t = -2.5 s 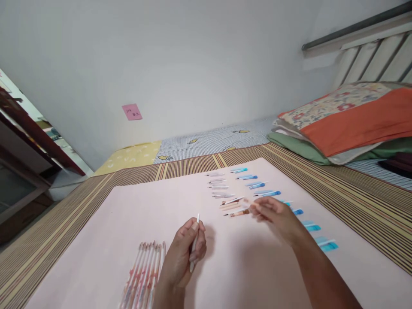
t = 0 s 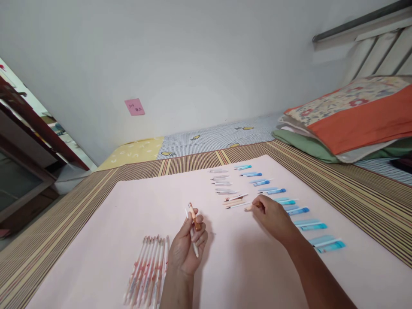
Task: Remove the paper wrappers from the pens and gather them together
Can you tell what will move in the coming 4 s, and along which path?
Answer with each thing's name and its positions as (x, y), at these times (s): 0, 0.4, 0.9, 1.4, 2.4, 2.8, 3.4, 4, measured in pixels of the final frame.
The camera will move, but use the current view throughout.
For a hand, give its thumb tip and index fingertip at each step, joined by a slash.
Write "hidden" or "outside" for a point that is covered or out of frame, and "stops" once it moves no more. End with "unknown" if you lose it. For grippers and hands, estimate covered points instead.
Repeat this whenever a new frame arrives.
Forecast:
white pen refill: (192, 235) (193, 234) (195, 236) (195, 236) (205, 226) (210, 228) (211, 229) (202, 224)
peach patterned pen barrel: (194, 215) (198, 218) (202, 219) (201, 218) (221, 220) (226, 227) (231, 227) (227, 215)
left hand: (193, 214)/(195, 211) (196, 214)/(201, 214) (200, 215)/(206, 215) (199, 215)/(203, 213) (221, 223)/(222, 226) (226, 227)/(228, 229) (229, 228)/(231, 231) (217, 222)/(222, 223)
right hand: (256, 208)/(257, 211) (253, 210)/(248, 210) (234, 213)/(233, 220) (236, 218)/(230, 219) (233, 214)/(232, 218) (235, 217)/(237, 224) (238, 217)/(237, 220) (228, 210)/(225, 214)

